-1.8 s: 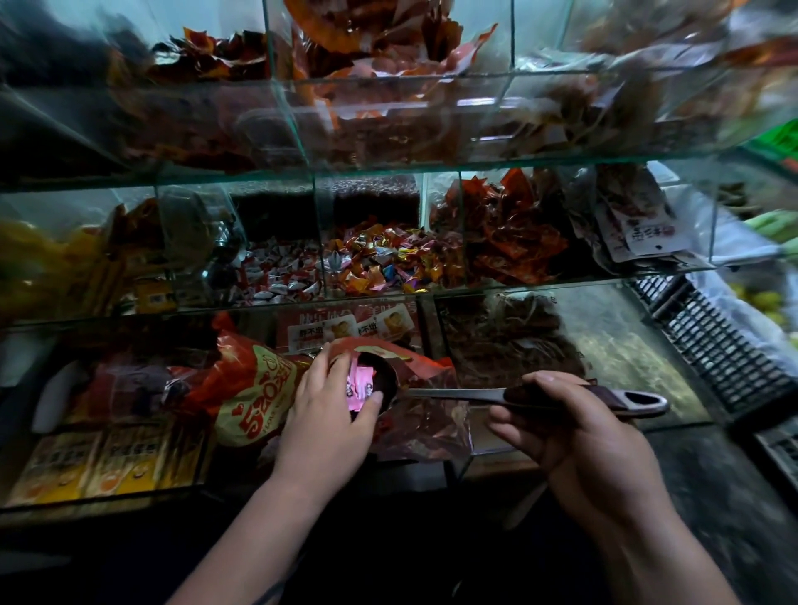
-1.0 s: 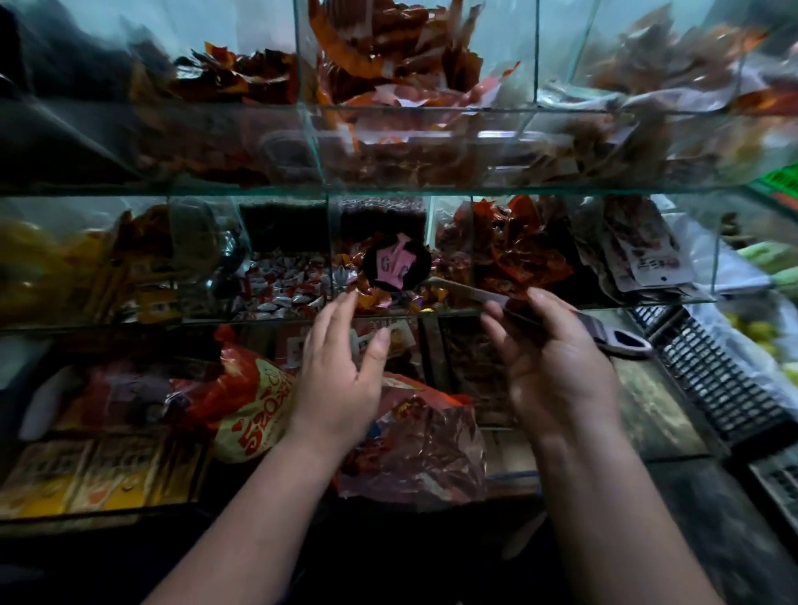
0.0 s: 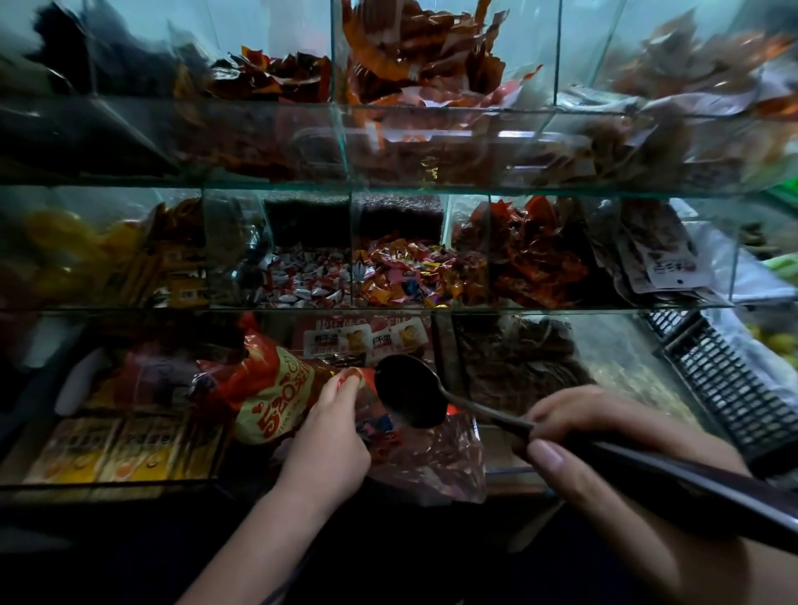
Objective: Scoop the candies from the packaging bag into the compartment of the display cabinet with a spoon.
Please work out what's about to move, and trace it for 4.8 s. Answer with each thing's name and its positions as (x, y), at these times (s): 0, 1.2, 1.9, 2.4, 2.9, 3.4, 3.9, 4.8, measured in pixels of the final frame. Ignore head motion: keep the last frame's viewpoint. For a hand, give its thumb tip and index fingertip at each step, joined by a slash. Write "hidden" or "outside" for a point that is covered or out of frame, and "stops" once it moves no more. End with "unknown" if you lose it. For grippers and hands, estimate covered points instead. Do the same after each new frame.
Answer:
metal spoon with dark handle: (524, 428) (447, 429) (515, 429) (592, 411) (497, 268) (461, 281) (553, 402) (426, 423)
red candy bag with clear window: (414, 443) (402, 428) (425, 430) (422, 430) (422, 430) (422, 430) (426, 436) (402, 426)
scoop of pink and red candies: hidden (364, 439) (398, 419) (435, 375) (418, 258) hidden hidden hidden
left hand: (343, 429)/(354, 360) (347, 449)/(343, 359) (406, 404)/(381, 361) (432, 362)/(408, 308) (400, 324)/(373, 284) (391, 338)/(373, 299) (395, 390)/(390, 361) (355, 422)/(361, 362)
right hand: (480, 451)/(583, 586) (466, 417)/(458, 419) (553, 419)/(545, 424) (624, 433)/(624, 416) (529, 259)/(524, 260) (456, 301)/(453, 290) (527, 417)/(489, 369) (415, 422)/(416, 424)

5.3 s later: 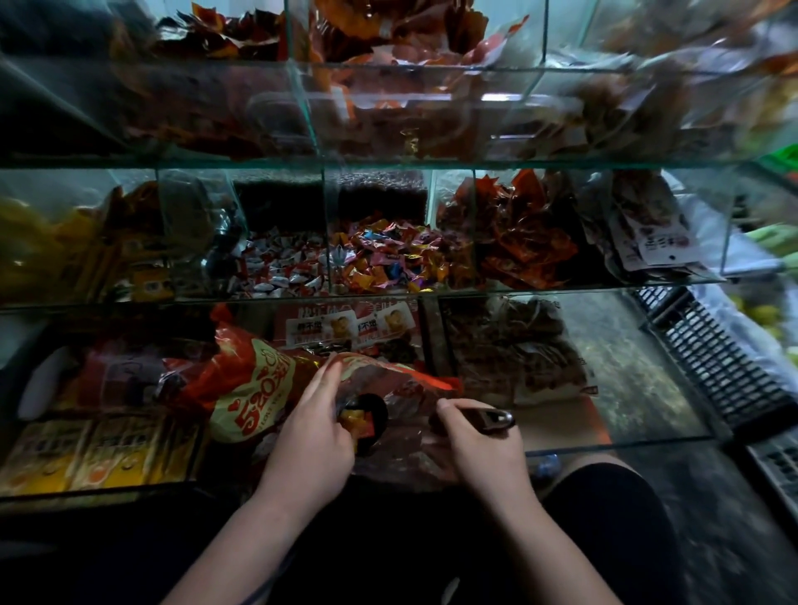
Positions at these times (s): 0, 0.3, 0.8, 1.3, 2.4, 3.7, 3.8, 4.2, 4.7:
metal spoon with dark handle: (434, 420) (469, 411) (557, 407) (526, 330) (526, 375) (408, 410) (408, 413) (397, 422) (474, 416)
red candy bag with clear window: (397, 418) (411, 418) (416, 419) (416, 419) (416, 419) (389, 413) (387, 415) (388, 416) (398, 417)
scoop of gold and orange candies: (357, 423) (364, 402) (398, 374) (381, 287) hidden hidden hidden hidden hidden
left hand: (332, 416)/(331, 350) (361, 407)/(344, 338) (397, 363)/(381, 319) (351, 301)/(332, 264) (363, 356)/(351, 336) (342, 422)/(348, 344) (344, 423)/(350, 345) (339, 425)/(344, 347) (336, 423)/(337, 346)
right hand: (438, 401)/(432, 405) (510, 393)/(499, 402) (579, 414)/(569, 396) (575, 325)/(564, 326) (545, 351)/(529, 352) (396, 405)/(407, 416) (397, 404)/(405, 417) (401, 424)/(404, 431) (491, 405)/(489, 399)

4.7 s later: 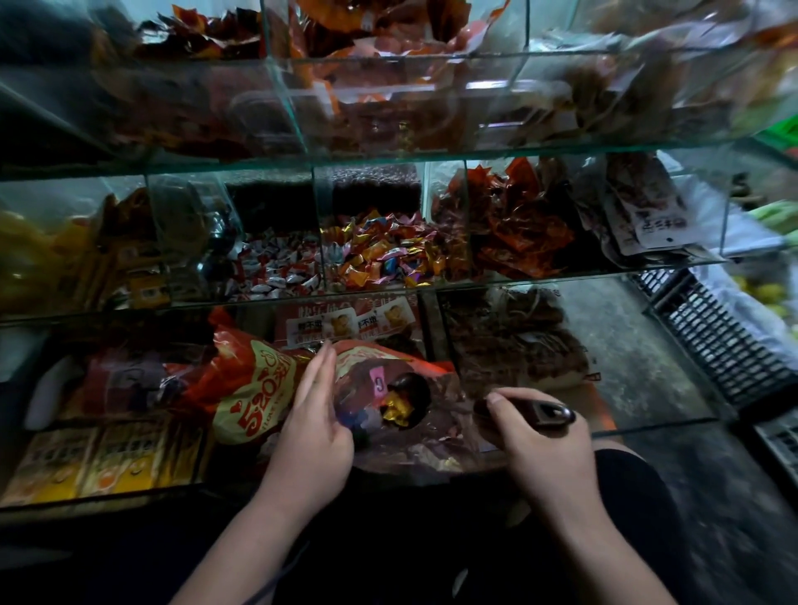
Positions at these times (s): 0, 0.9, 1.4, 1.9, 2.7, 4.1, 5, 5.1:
metal spoon with dark handle: (474, 408) (553, 405) (554, 328) (441, 245) (523, 360) (390, 414) (499, 412) (513, 411)
scoop of gold and pink candies: (391, 399) (396, 371) (386, 294) (379, 225) hidden hidden hidden hidden
left hand: (337, 421)/(335, 344) (396, 368)/(357, 321) (393, 279)/(365, 241) (378, 279)/(353, 245) (353, 388)/(364, 354) (336, 435)/(342, 349) (379, 404)/(368, 340) (390, 390)/(367, 337)
right hand: (490, 396)/(488, 390) (596, 424)/(581, 402) (619, 324)/(569, 323) (454, 236)/(444, 237) (569, 383)/(534, 364) (388, 410)/(390, 422) (525, 396)/(508, 407) (551, 394)/(530, 406)

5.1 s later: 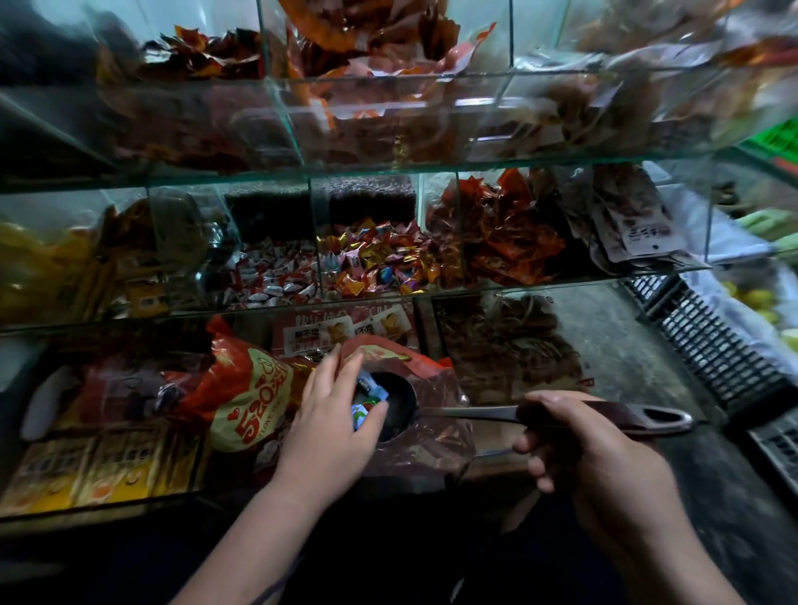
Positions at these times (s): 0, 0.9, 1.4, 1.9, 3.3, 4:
metal spoon with dark handle: (505, 414) (412, 251) (434, 310) (485, 440) (410, 414) (508, 356)
red candy bag with clear window: (411, 414) (411, 414) (411, 414) (398, 406) (379, 427) (395, 395)
scoop of blue wrapped candies: (367, 399) (366, 240) hidden hidden hidden hidden
scoop of multicolored candies: hidden hidden hidden hidden (334, 434) (364, 341)
left hand: (385, 395)/(363, 343) (359, 332)/(337, 296) (375, 345)/(337, 290) (332, 402)/(327, 340) (302, 425)/(301, 353) (335, 346)/(317, 315)
right hand: (541, 396)/(521, 408) (413, 262)/(413, 247) unknown

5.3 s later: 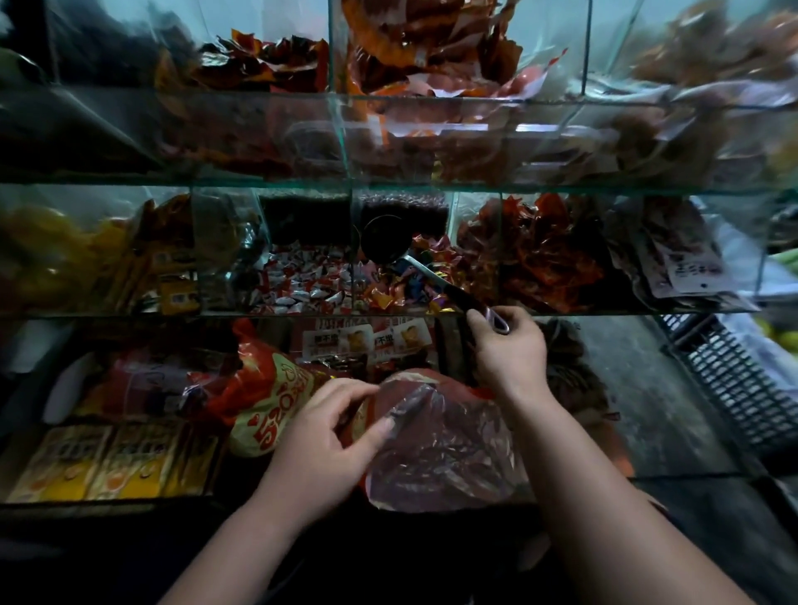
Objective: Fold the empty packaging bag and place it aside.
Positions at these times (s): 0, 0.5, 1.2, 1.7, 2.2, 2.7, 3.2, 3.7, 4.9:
red candy bag with clear window: (439, 443) (408, 443) (370, 397) (370, 413) (380, 393) (386, 388) (379, 380) (387, 425) (382, 525)
left hand: (393, 417)/(383, 388) (318, 447)/(312, 456) (257, 342)/(259, 353) (244, 301)/(253, 310) (277, 383)/(282, 405) (299, 417)/(288, 426) (250, 402)/(261, 435) (315, 443)/(307, 424) (371, 507)/(375, 458)
right hand: (475, 303)/(485, 308) (499, 408)/(492, 405) (518, 367)/(512, 347) (484, 294)/(481, 326) (479, 349)/(491, 389) (497, 378)/(491, 402) (504, 391)/(495, 444) (471, 396)/(469, 376) (430, 403)/(425, 368)

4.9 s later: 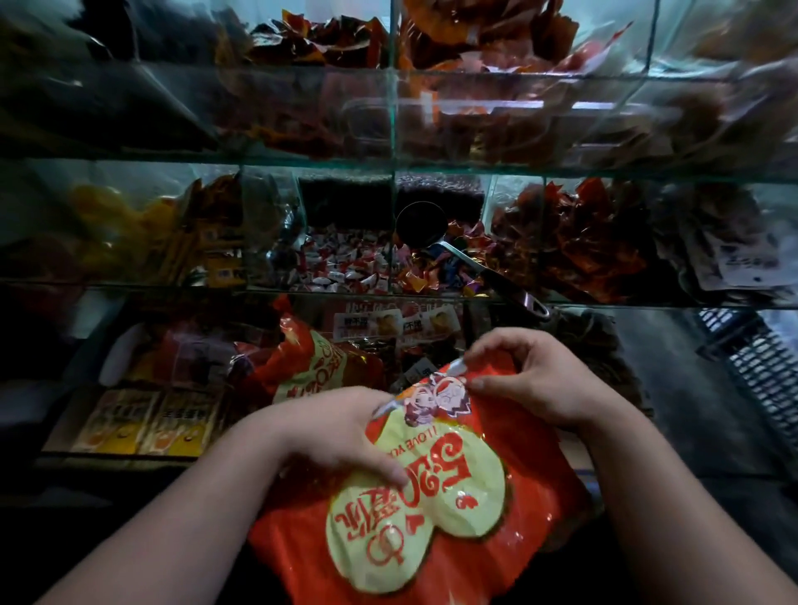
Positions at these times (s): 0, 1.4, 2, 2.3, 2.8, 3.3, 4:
red candy bag with clear window: (421, 493) (423, 463) (430, 433) (449, 444) (518, 412) (570, 435) (589, 433)
left hand: (409, 477)/(411, 433) (378, 411)/(357, 342) (387, 439)/(373, 390) (363, 400)/(392, 432) (483, 419)/(462, 381) (485, 426)/(486, 415) (413, 394)/(415, 388)
right hand: (469, 383)/(464, 349) (463, 443)/(489, 334) (462, 449)/(454, 411) (488, 447)/(483, 436) (541, 415)/(563, 379) (568, 427)/(586, 400) (441, 389)/(447, 362)

